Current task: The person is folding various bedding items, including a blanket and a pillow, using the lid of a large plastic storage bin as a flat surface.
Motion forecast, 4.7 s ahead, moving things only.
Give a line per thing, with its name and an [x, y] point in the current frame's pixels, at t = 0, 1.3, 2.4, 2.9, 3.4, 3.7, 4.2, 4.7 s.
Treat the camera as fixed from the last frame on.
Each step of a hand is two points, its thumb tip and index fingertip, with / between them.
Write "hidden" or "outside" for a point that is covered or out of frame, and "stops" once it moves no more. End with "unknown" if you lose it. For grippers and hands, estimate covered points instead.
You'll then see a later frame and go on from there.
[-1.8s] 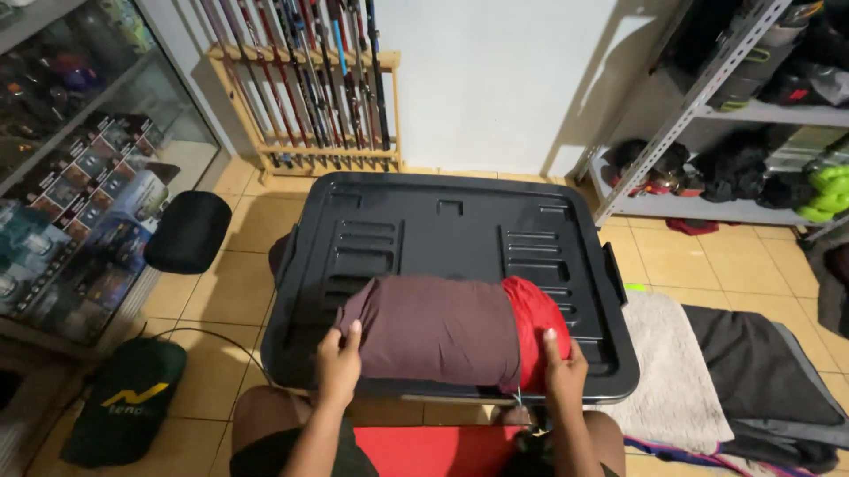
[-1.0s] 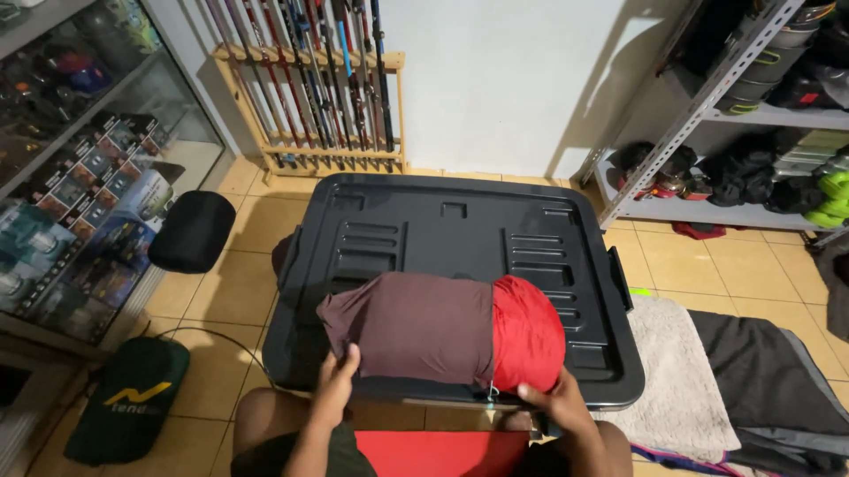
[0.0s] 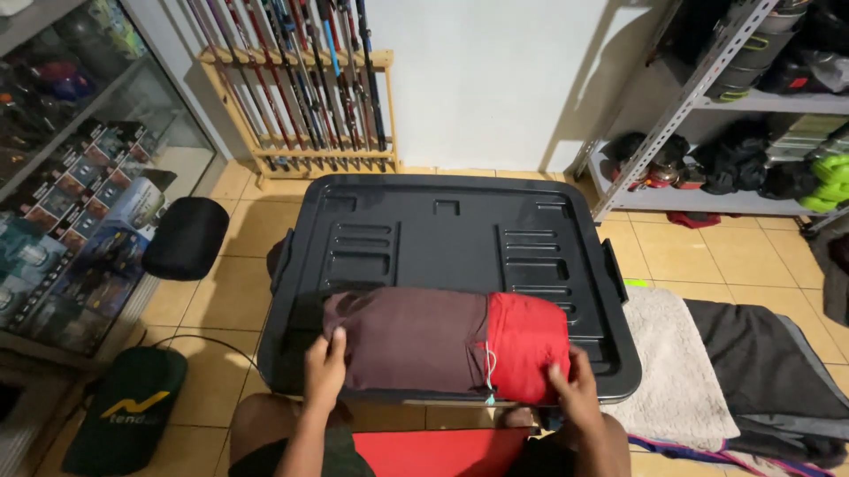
maroon drawstring stuff sack: [411, 341] [406, 315] [396, 330] [414, 339] [395, 331] [403, 321] [412, 333] [392, 325]
rolled red sleeping bag: [527, 346] [516, 321] [516, 337] [526, 332] [513, 331] [513, 315] [518, 331] [506, 326]
left hand: [340, 334]/[345, 345] [354, 344]/[364, 351] [315, 341]/[321, 339] [362, 341]/[358, 355] [341, 321]/[336, 335] [369, 351]/[367, 333] [365, 330]/[361, 330] [359, 350]/[358, 345]
right hand: [548, 369]/[556, 347] [530, 354]/[537, 335] [558, 350]/[550, 339] [549, 349]/[567, 330] [547, 337]/[560, 332] [532, 364]/[545, 342] [534, 347]/[561, 331] [539, 376]/[546, 351]

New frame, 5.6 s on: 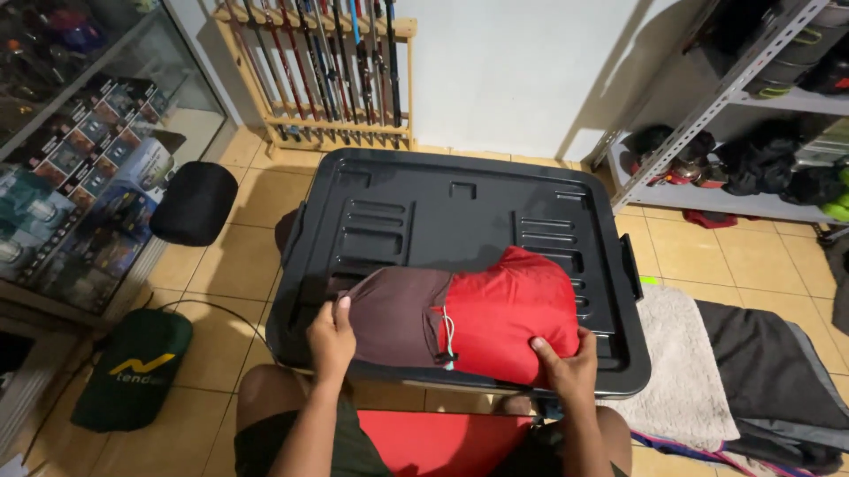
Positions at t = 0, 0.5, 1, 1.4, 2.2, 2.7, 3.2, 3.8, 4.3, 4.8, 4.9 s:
maroon drawstring stuff sack: [393, 317] [394, 322] [394, 309] [377, 308] [351, 306] [365, 308] [366, 306] [385, 320] [446, 333] [414, 277] [427, 286]
rolled red sleeping bag: [511, 318] [513, 323] [504, 304] [490, 308] [477, 311] [553, 275] [543, 218] stops
left hand: [345, 304]/[343, 316] [350, 323]/[366, 324] [356, 305]/[356, 317] [338, 300]/[335, 311] [311, 295]/[314, 295] [306, 305]/[287, 297] [399, 324]/[378, 309] [446, 371]/[451, 361] [365, 358]/[367, 345] [360, 332]/[352, 323] [432, 382]/[432, 372]
right hand: [539, 343]/[569, 329] [551, 356]/[563, 339] [527, 327]/[556, 324] [528, 330]/[551, 329] [545, 334]/[559, 324] [597, 322]/[612, 334] [572, 247]/[589, 269] [488, 354]/[492, 312] [522, 345]/[519, 320] [522, 260]/[519, 234] [532, 257]/[529, 241]

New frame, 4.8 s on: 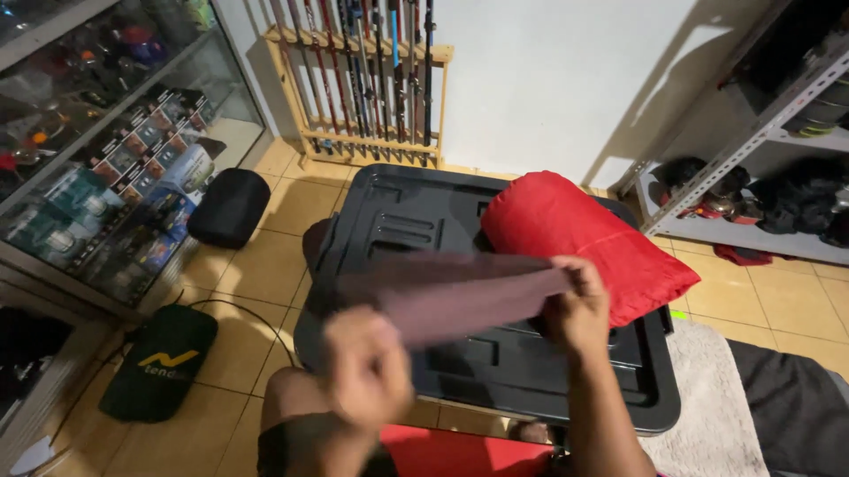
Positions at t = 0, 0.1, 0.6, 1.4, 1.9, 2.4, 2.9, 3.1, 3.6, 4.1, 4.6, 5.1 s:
maroon drawstring stuff sack: [451, 297] [460, 307] [465, 362] [460, 358] [435, 358] [433, 356] [454, 351] [460, 350] [471, 362] [475, 310] [447, 337] [456, 344]
left hand: [401, 345]/[396, 336] [463, 401]/[466, 392] [397, 338]/[398, 318] [381, 385]/[382, 340] [345, 341]/[348, 330] [333, 340]/[334, 330] [367, 392]/[372, 358] [371, 400]/[382, 363] [374, 367]/[384, 356] [355, 267]/[368, 262] [352, 356]/[364, 350] [390, 308]/[390, 292]
right hand: [555, 288]/[554, 263] [565, 287]/[563, 270] [521, 381]/[524, 368] [522, 398]/[538, 393] [511, 410]/[508, 411] [514, 412]/[519, 403] [557, 390]/[555, 379] [554, 398]/[558, 365] [595, 417]/[592, 413] [589, 311]/[586, 310] [524, 403]/[518, 398] [472, 368]/[475, 334]

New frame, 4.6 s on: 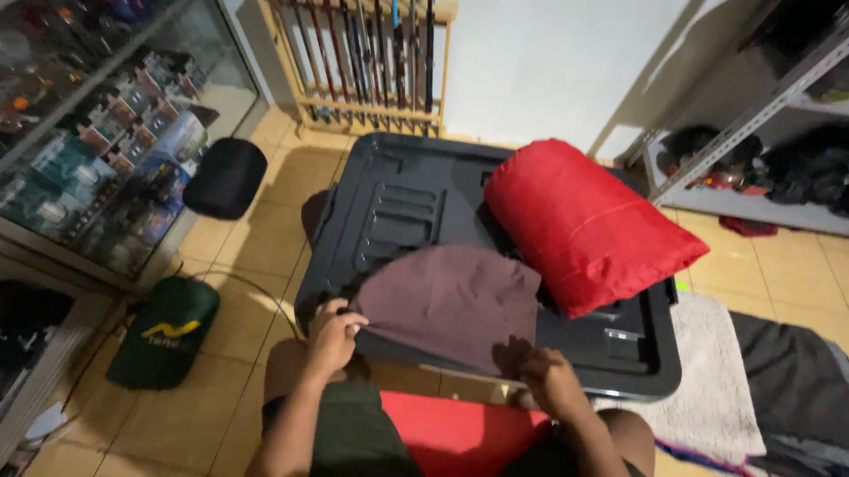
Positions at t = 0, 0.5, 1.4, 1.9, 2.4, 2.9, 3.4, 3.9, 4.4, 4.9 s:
maroon drawstring stuff sack: [448, 307] [458, 315] [450, 322] [460, 319] [434, 320] [434, 317] [432, 315] stops
left hand: [352, 327]/[364, 321] [390, 278]/[390, 262] [370, 264]/[366, 268] [404, 283]/[404, 280] [375, 286]/[377, 284] [369, 283]/[369, 285] [450, 300]/[451, 281] [396, 289]/[375, 262] [377, 371]/[399, 331] [342, 343]/[361, 325]
right hand: [526, 374]/[521, 368] [474, 338]/[477, 305] [461, 349]/[468, 325] [465, 350]/[473, 320] [507, 338]/[523, 334] [519, 345]/[528, 350] [483, 314]/[489, 293] [485, 308]/[505, 281] [459, 383]/[456, 341] [517, 371]/[506, 359]

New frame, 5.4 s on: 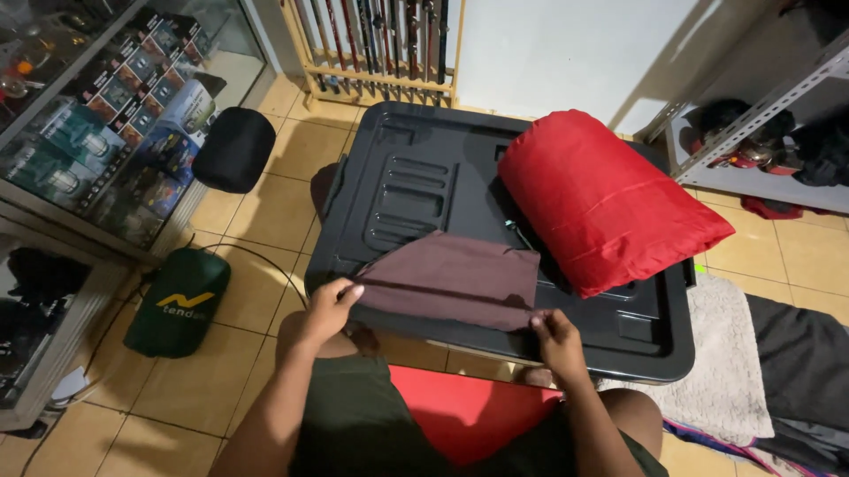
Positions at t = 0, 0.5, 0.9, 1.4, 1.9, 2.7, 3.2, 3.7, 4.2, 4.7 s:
maroon drawstring stuff sack: [447, 281] [453, 281] [449, 279] [453, 279] [456, 287] [461, 284] [452, 279] [459, 280] [460, 289] [455, 300]
left hand: [361, 292]/[360, 292] [371, 265]/[363, 270] [373, 292]/[374, 269] [369, 281]/[366, 278] [372, 273]/[361, 286] [380, 283]/[372, 274] [465, 331]/[456, 297] [413, 300]/[398, 274] [435, 267]/[446, 234] [412, 291]/[432, 278]
right hand: [533, 321]/[533, 318] [524, 305]/[540, 305] [523, 311]/[536, 297] [539, 307]/[538, 310] [534, 302]/[548, 308] [535, 303]/[548, 306] [474, 331]/[490, 302] [489, 325]/[509, 301] [522, 293]/[520, 254] [528, 317]/[522, 308]

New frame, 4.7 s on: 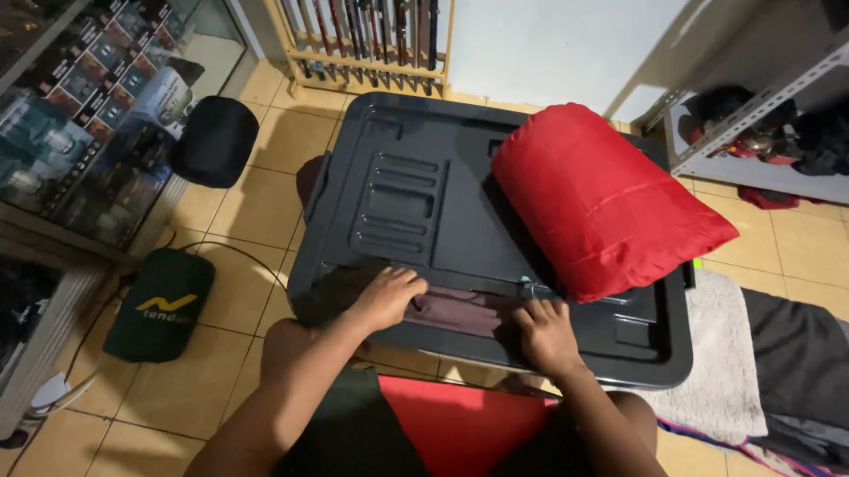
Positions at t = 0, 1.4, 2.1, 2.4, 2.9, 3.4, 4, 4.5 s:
maroon drawstring stuff sack: [448, 310] [436, 306] [426, 304] [444, 278] [444, 287] stops
left hand: [403, 301]/[423, 287] [402, 303]/[385, 273] [405, 312]/[400, 300] [427, 320]/[411, 304] [419, 344]/[419, 319] [437, 364]/[436, 353] [438, 373]/[441, 355] [434, 364]/[435, 357]
right hand: [524, 327]/[519, 318] [496, 334]/[501, 311] [509, 270]/[510, 258] [451, 302]/[431, 285] [450, 385]/[437, 361] [447, 368]/[451, 360] [456, 357]/[453, 353] [439, 387]/[442, 354]

